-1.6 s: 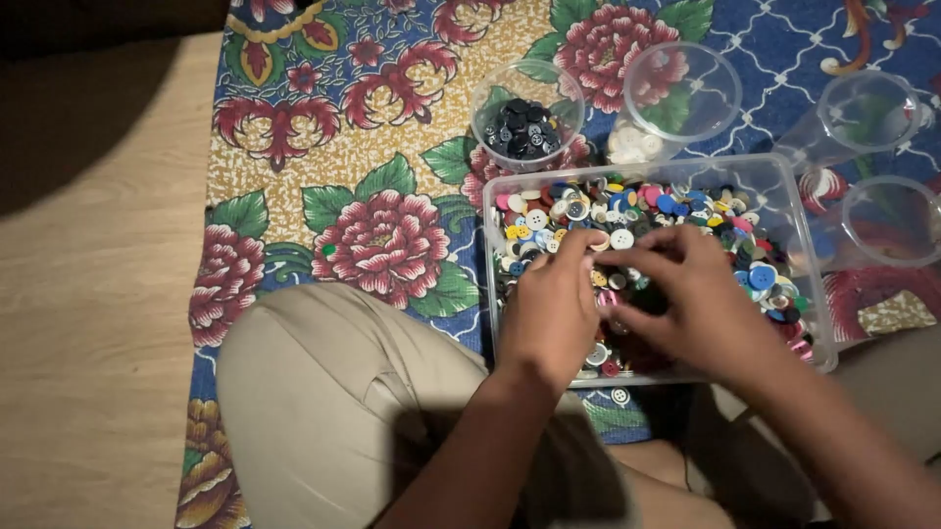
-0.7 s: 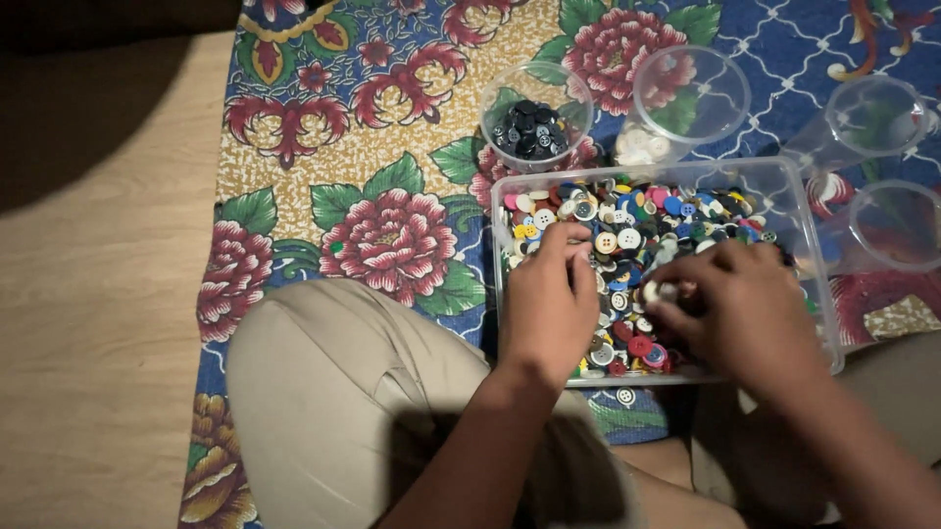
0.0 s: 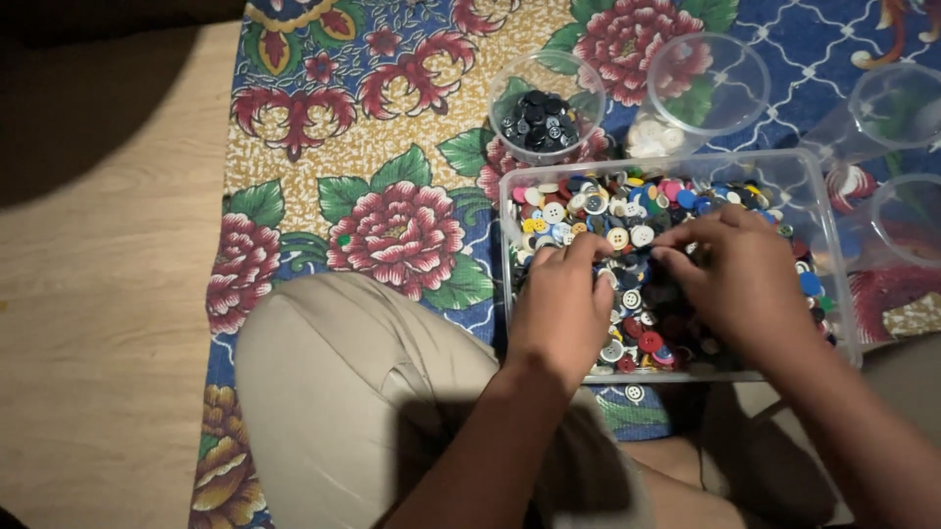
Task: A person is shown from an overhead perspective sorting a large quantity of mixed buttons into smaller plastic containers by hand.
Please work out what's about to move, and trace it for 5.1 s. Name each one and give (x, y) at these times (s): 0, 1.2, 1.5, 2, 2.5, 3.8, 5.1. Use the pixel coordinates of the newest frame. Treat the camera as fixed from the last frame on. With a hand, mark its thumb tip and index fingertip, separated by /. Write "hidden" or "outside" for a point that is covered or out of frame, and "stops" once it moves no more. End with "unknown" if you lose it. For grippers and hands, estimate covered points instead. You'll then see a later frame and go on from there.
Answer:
left hand: (600, 285)/(604, 250) (608, 290)/(610, 253) (608, 285)/(611, 245) (602, 283)/(608, 245) (603, 281)/(603, 245) (621, 267)/(612, 251) (599, 258)/(600, 240)
right hand: (666, 260)/(669, 250) (690, 285)/(693, 250) (726, 242)/(710, 219) (765, 249)/(747, 220) (787, 237)/(752, 214) (802, 243)/(779, 227) (703, 218)/(706, 205)

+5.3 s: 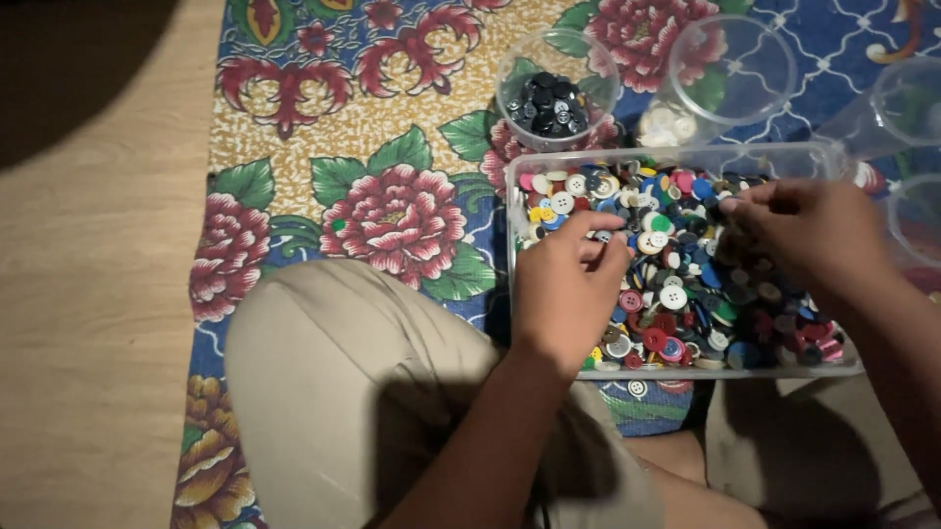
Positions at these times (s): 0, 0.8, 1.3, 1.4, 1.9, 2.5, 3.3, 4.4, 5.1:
blue button: (703, 188) (700, 192) (699, 195) (701, 196) (777, 230) (858, 217) hidden hidden hidden
left hand: (617, 248)/(618, 226) (616, 246)/(616, 228) (614, 249)/(617, 232) (615, 249)/(618, 234) (618, 256)/(618, 243) (617, 256)/(622, 248) (639, 283)/(646, 260) (637, 277)/(639, 255) (615, 263)/(624, 227)
right hand: (734, 209)/(743, 213) (710, 194)/(714, 180) (712, 195)/(723, 187) (718, 198)/(732, 189) (800, 234)/(779, 241) (875, 218)/(858, 223) (804, 281)/(802, 257) (682, 315)/(675, 267) (709, 300)/(715, 264)

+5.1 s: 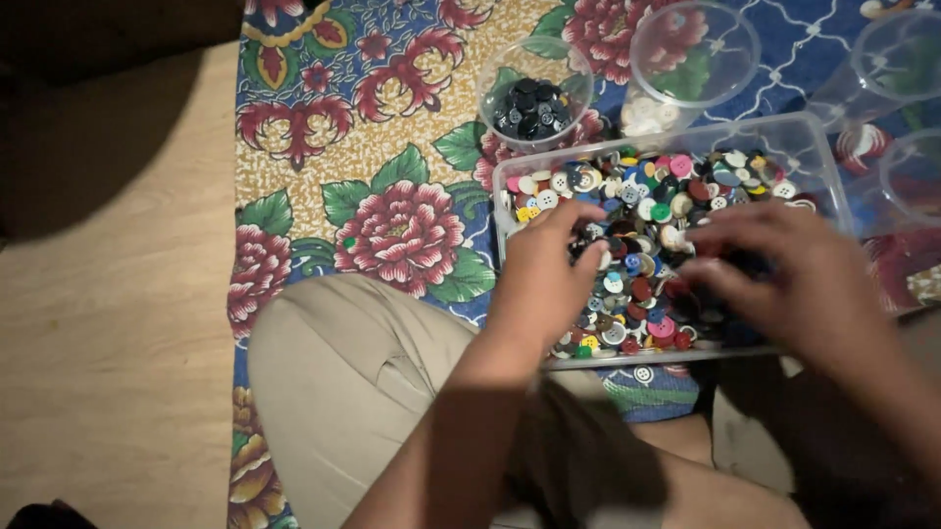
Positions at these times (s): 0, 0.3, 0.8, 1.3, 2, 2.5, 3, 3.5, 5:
white button: hidden hidden hidden hidden (686, 248) (696, 245) (705, 242) (715, 246) (688, 232)
left hand: (595, 252)/(600, 217) (582, 291)/(577, 257) (593, 297)/(599, 253) (603, 275)/(605, 257) (610, 305)/(600, 259) (573, 289)/(590, 248) (622, 302)/(619, 281) (599, 269)/(597, 274) (616, 288)/(620, 250)
right hand: (695, 281)/(698, 245) (642, 305)/(645, 281) (640, 279)/(630, 241) (700, 260)/(699, 243) (691, 259)/(692, 243) (706, 259)/(699, 230) (714, 257)/(706, 232) (721, 258)/(717, 233) (691, 237)/(683, 220)

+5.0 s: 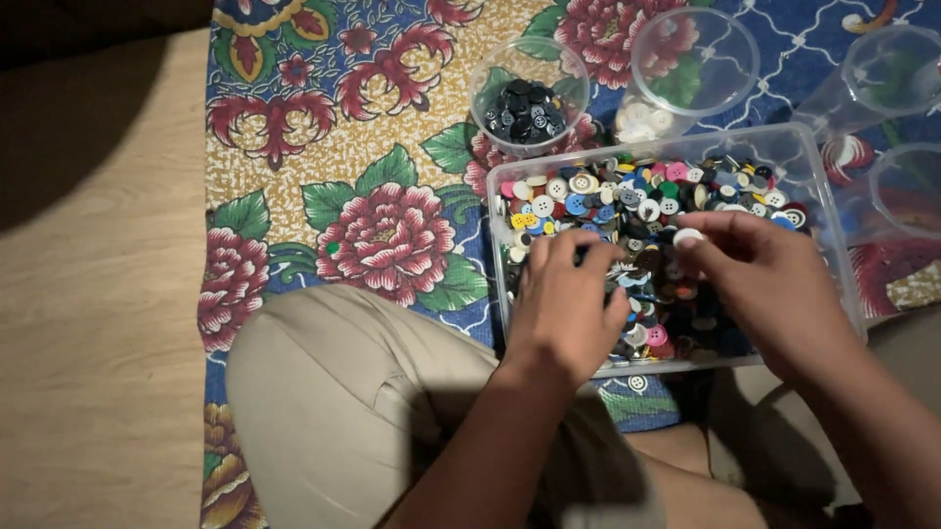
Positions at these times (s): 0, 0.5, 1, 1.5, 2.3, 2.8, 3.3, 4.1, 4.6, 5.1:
white button: (687, 240) (742, 226) (719, 174) hidden hidden hidden hidden hidden hidden hidden
black button: (579, 254) (612, 211) (562, 209) hidden hidden hidden hidden hidden hidden hidden
left hand: (614, 296)/(618, 256) (630, 239)/(632, 227) (579, 195)/(578, 182) (531, 126)/(516, 111) (629, 316)/(632, 272) (607, 287)/(593, 259) (549, 275)/(548, 253) (560, 298)/(557, 253) (552, 335)/(581, 281) (611, 322)/(616, 261)
right hand: (691, 245)/(681, 227) (750, 231)/(737, 216) (742, 181)/(722, 163) (720, 66)/(720, 37) (635, 318)/(661, 240) (627, 345)/(622, 274) (589, 350)/(568, 295) (617, 371)/(595, 322) (643, 330)/(635, 309) (695, 292)/(690, 263)

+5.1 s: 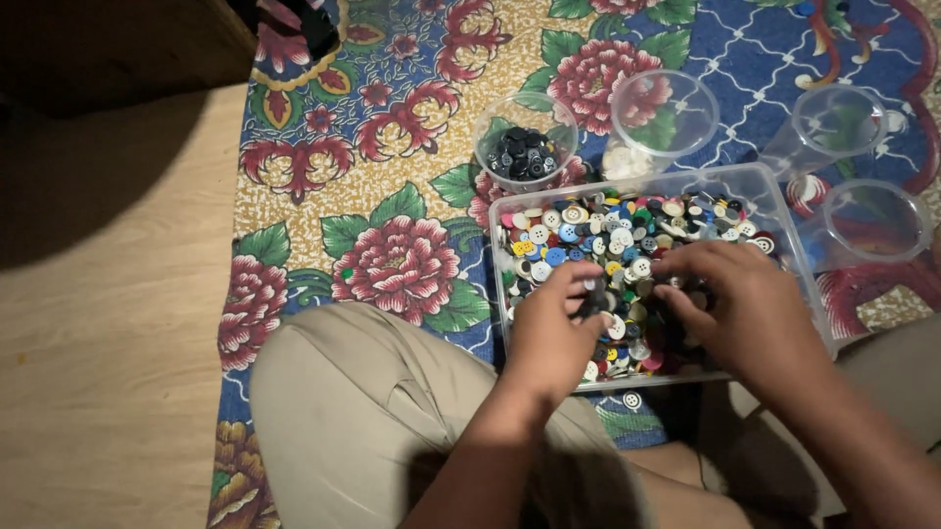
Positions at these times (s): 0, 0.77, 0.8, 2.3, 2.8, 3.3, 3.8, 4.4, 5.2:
few white and cream buttons: hidden hidden hidden hidden hidden (621, 313) (668, 279) (636, 280) (619, 243)
left hand: (599, 328)/(601, 273) (555, 302)/(563, 264) (554, 301)/(561, 264) (588, 354)/(560, 338) (572, 313)/(578, 310) (605, 315)/(613, 310) (584, 301)/(580, 276) (586, 310)/(585, 279) (570, 287)/(569, 267)
right hand: (670, 299)/(665, 274) (649, 320)/(651, 308) (653, 317)/(656, 305) (612, 374)/(601, 368) (611, 361)/(599, 351) (636, 325)/(626, 316) (693, 277)/(667, 261) (651, 277)/(630, 268) (634, 257)/(636, 245)

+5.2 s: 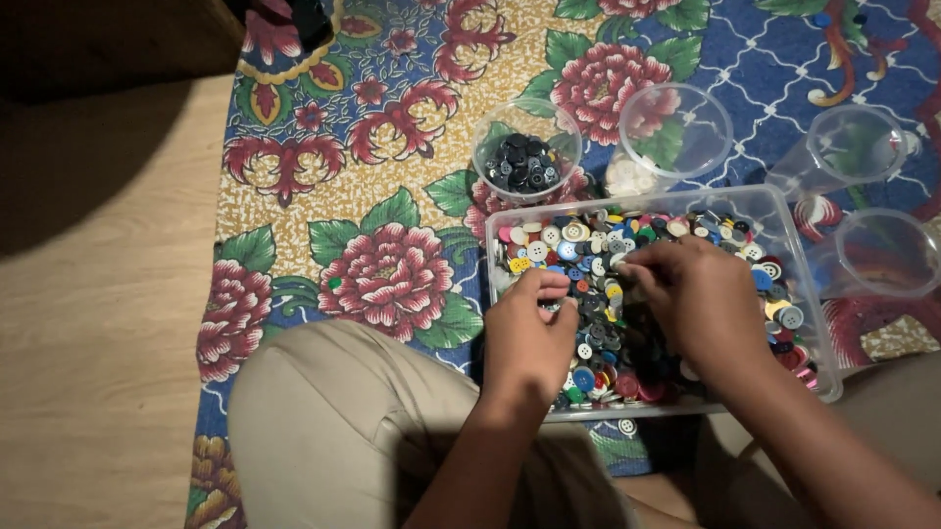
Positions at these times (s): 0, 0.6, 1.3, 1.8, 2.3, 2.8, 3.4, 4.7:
few white and cream buttons: (620, 263) (682, 277) (750, 293) (726, 133) hidden hidden hidden hidden
left hand: (567, 310)/(567, 288) (567, 307)/(567, 284) (564, 305)/(564, 284) (564, 307)/(564, 287) (572, 309)/(567, 281) (590, 350)/(602, 299) (581, 315)/(583, 282) (600, 314)/(603, 302)
right hand: (636, 278)/(639, 265) (736, 266)/(747, 264) (763, 271)/(736, 255) (806, 95)/(724, 110) (799, 158)/(761, 119) (614, 331)/(612, 291) (726, 300)/(713, 263) (678, 302)/(664, 286)

